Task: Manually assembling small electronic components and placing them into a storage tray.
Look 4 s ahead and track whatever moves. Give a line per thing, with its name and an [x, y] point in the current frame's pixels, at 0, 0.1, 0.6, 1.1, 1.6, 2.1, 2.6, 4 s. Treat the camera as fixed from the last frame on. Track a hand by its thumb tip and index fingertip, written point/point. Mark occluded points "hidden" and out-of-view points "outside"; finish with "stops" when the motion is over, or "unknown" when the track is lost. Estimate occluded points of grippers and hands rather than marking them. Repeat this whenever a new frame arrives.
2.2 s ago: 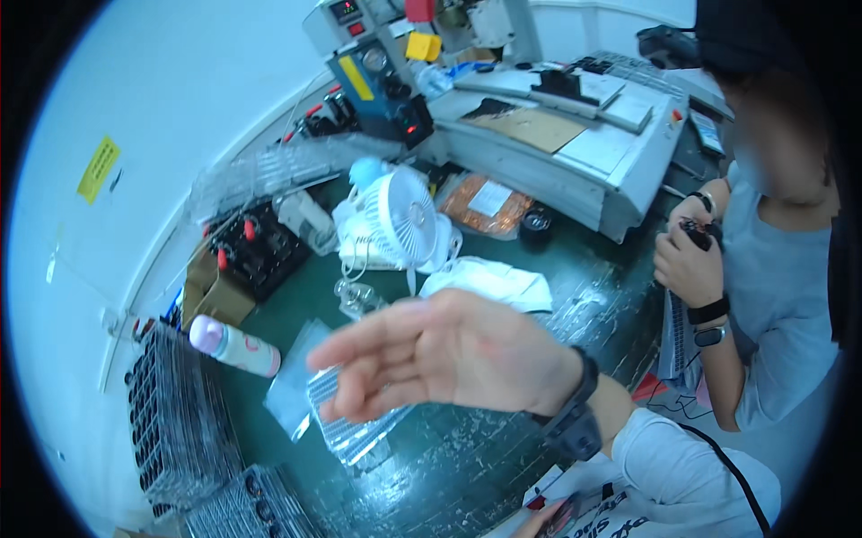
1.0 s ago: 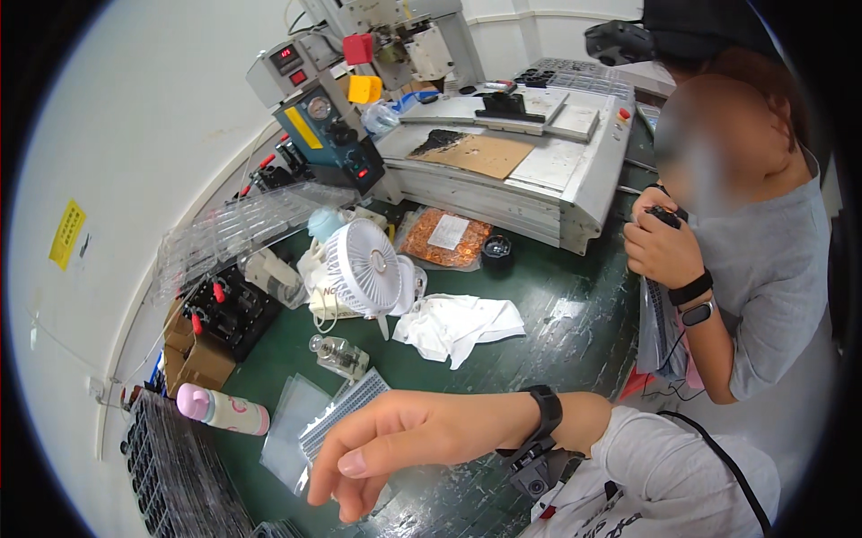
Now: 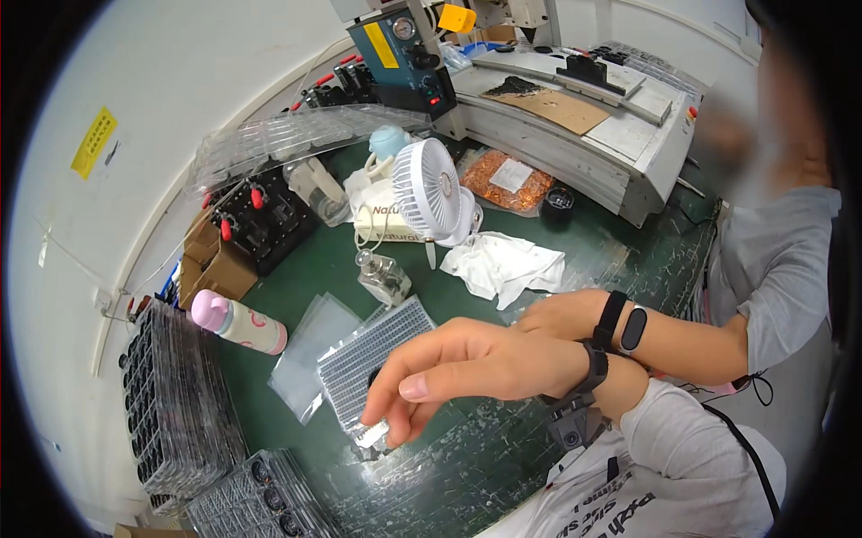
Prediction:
black round watch case: hidden hidden [561, 301] [561, 301] [568, 302] [579, 292] [578, 295] [594, 290]
right hand: [403, 388]/[376, 420] [408, 432]/[380, 450] outside [582, 334]/[565, 308] [586, 315]/[560, 287] [595, 309]/[570, 282] [595, 311]/[570, 285] [606, 307]/[587, 279]

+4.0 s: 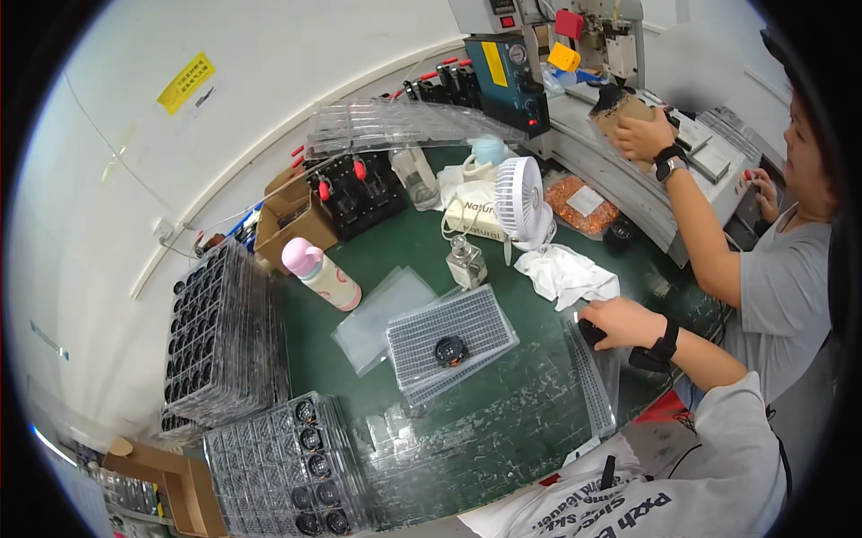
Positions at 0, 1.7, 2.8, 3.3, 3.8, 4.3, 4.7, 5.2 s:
black round watch case: [450, 351] [450, 351] [450, 351] [450, 351] [450, 351] [450, 351] [450, 351] [492, 339]
black round watch case: [591, 330] [602, 340] [475, 439] [470, 434] [308, 474] [297, 447] [306, 418] [307, 429]
left hand: outside [603, 388]/[577, 362] [473, 442]/[464, 425] [476, 433]/[447, 419] [325, 484]/[299, 462] [310, 466]/[296, 433] [315, 428]/[289, 389] [492, 354]/[485, 315]
right hand: [599, 347]/[588, 318] [608, 361]/[604, 324] [594, 440]/[576, 399] [627, 419]/[612, 379] [638, 409]/[622, 370] [636, 415]/[625, 375] [637, 424]/[625, 386] [638, 433]/[624, 398]

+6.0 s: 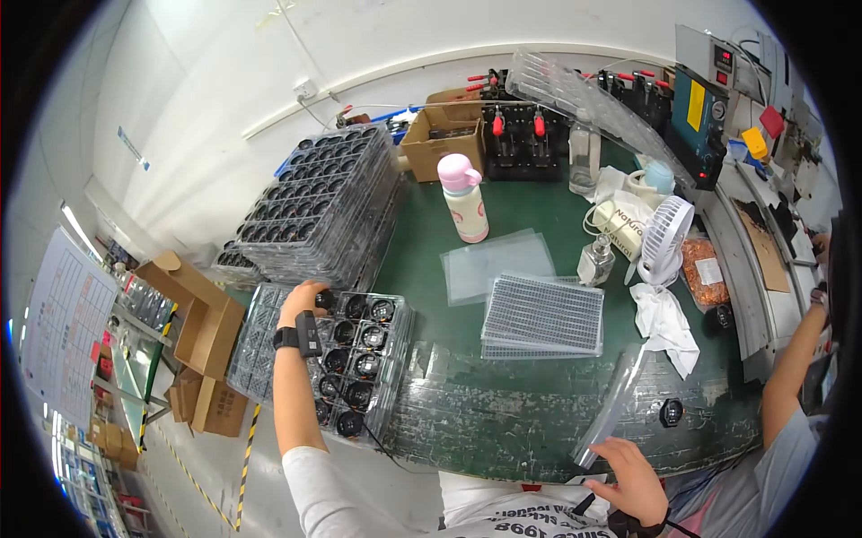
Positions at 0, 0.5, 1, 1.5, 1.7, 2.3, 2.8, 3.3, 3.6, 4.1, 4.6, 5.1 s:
black round watch case: [323, 299] [319, 317] stops
black round watch case: [671, 412] [671, 412] [671, 412] [671, 412] [671, 412] [672, 405] [672, 408] [673, 412] [675, 411] [612, 381] [581, 375] [588, 383]
clear strip of small black stickers: [613, 403] [613, 403] [613, 403] [613, 403] [613, 403] [621, 379] [595, 392] [604, 390] stops
left hand: [321, 313]/[327, 287] [316, 331]/[319, 305] [305, 365]/[312, 321] [365, 314]/[362, 297] [358, 310]/[357, 292] [581, 443]/[601, 419] [535, 406]/[546, 398] [560, 403]/[578, 389] [578, 403]/[598, 389] [594, 391]/[597, 358] [578, 372]/[583, 352] [586, 367]/[593, 357]
right hand: [588, 487]/[596, 451] [598, 474]/[606, 437] [603, 473]/[610, 437] [630, 476]/[644, 443] [664, 455]/[681, 421] [665, 430]/[674, 389] [632, 415]/[632, 391] [610, 436]/[618, 423] [670, 426]/[681, 392] [617, 397]/[622, 365] [617, 386]/[618, 375] [615, 383]/[617, 377]

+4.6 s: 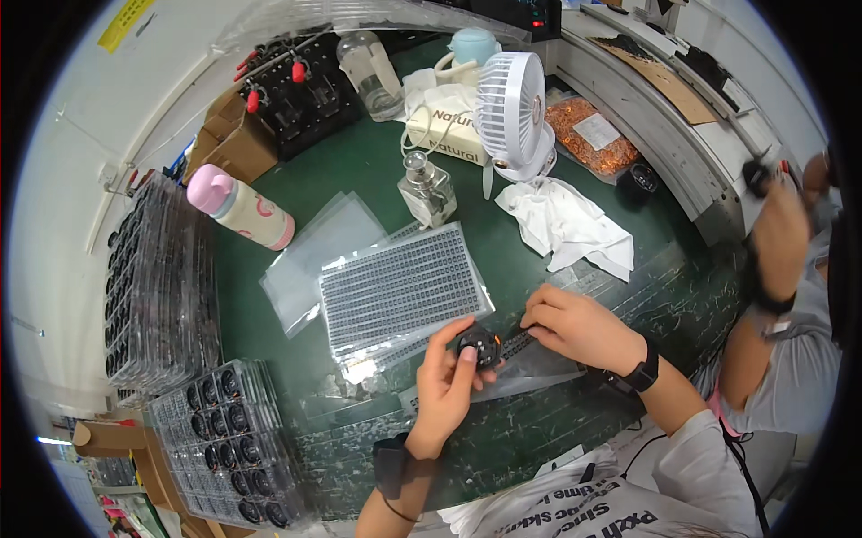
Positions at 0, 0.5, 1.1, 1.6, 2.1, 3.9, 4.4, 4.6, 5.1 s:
black round watch case: [480, 348] [493, 356] [497, 348] [499, 349] [495, 347] [444, 332] stops
black round watch case: hidden [647, 306] [647, 306] [647, 306] [647, 306] [648, 308] [536, 341] [494, 340] [476, 348]
left hand: [471, 349]/[467, 319] [477, 341]/[482, 319] [486, 337]/[494, 318] [490, 336]/[497, 319] [489, 336]/[495, 318] [462, 337]/[435, 301] [500, 352]/[490, 322] [487, 343]/[473, 321] [463, 338]/[465, 318]
right hand: [537, 337]/[530, 325] [532, 335]/[530, 327] [522, 349]/[518, 342] [524, 353]/[519, 346] [518, 350]/[515, 342] [641, 338]/[627, 308] [564, 357]/[544, 317] [525, 350]/[509, 312] [530, 337]/[524, 327]

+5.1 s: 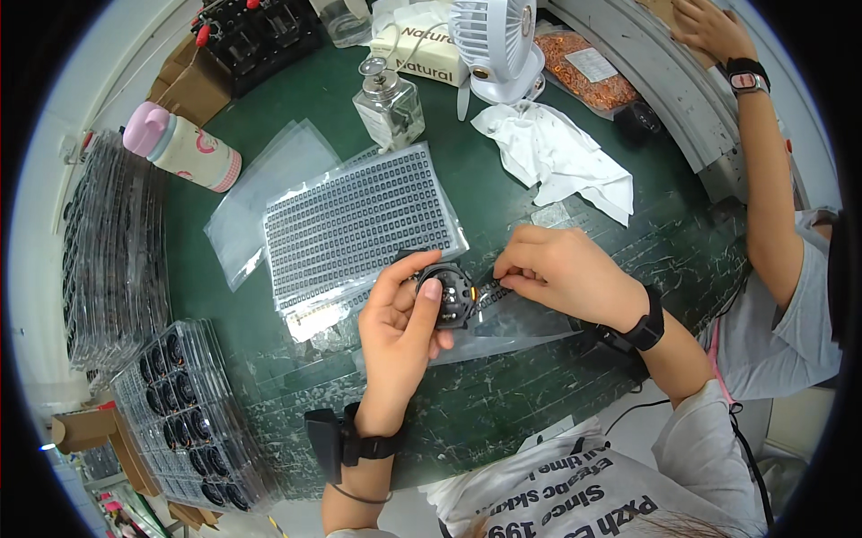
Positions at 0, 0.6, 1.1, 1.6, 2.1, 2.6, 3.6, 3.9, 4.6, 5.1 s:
black round watch case: [448, 295] [450, 300] [456, 301] [459, 303] [457, 305] [459, 304] [456, 306] [459, 311] [434, 305] [450, 330]
clear strip of small black stickers: [480, 330] [480, 330] [480, 330] [480, 330] [480, 330] [480, 330] [480, 330] [480, 330] [465, 305] [479, 311]
left hand: [433, 281]/[435, 256] [437, 286]/[444, 263] [444, 290]/[449, 269] [449, 290]/[451, 270] [447, 291]/[452, 270] [449, 292]/[454, 270] [444, 292]/[446, 268] [448, 294]/[449, 270] [412, 290]/[404, 262] [428, 300]/[437, 295]
right hand: [515, 283]/[508, 270] [511, 283]/[512, 273] [494, 294]/[488, 289] [496, 301]/[489, 292] [495, 304]/[487, 295] [497, 303]/[487, 292] [489, 317]/[486, 268] [490, 322]/[478, 267] [505, 323]/[490, 268] [492, 287]/[492, 259]

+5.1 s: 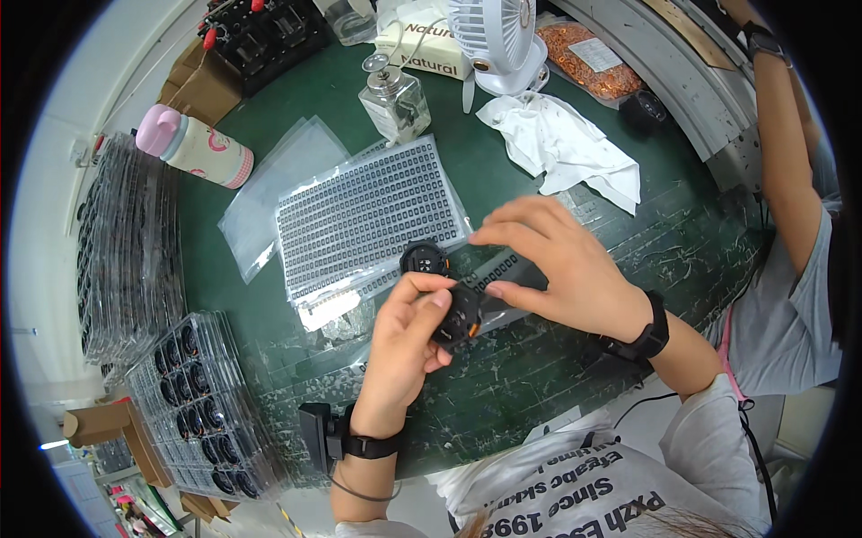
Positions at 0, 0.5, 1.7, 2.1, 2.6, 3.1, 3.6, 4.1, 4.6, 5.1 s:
black round watch case: [457, 316] [378, 282] hidden hidden hidden hidden hidden hidden hidden hidden
black round watch case: hidden hidden [672, 215] [671, 212] [519, 282] [442, 296] [436, 295] [454, 302] [459, 308] [464, 308]
clear strip of small black stickers: [488, 299] [456, 319] [474, 340] stops
left hand: [436, 286]/[445, 282] [359, 262]/[353, 250] [459, 298]/[467, 289] [458, 293]/[477, 292] [479, 294]/[471, 272] [426, 272]/[434, 264] [424, 272]/[434, 259] [441, 280]/[449, 266] [446, 284]/[453, 270] [449, 284]/[456, 269]
right hand: [499, 273]/[498, 245] [518, 302]/[509, 283] [520, 315]/[499, 249] [667, 244]/[662, 192] [539, 304]/[525, 251] [502, 316]/[494, 296] [496, 305]/[494, 294] [492, 297]/[485, 288] [497, 306]/[488, 295] [499, 307]/[488, 292]

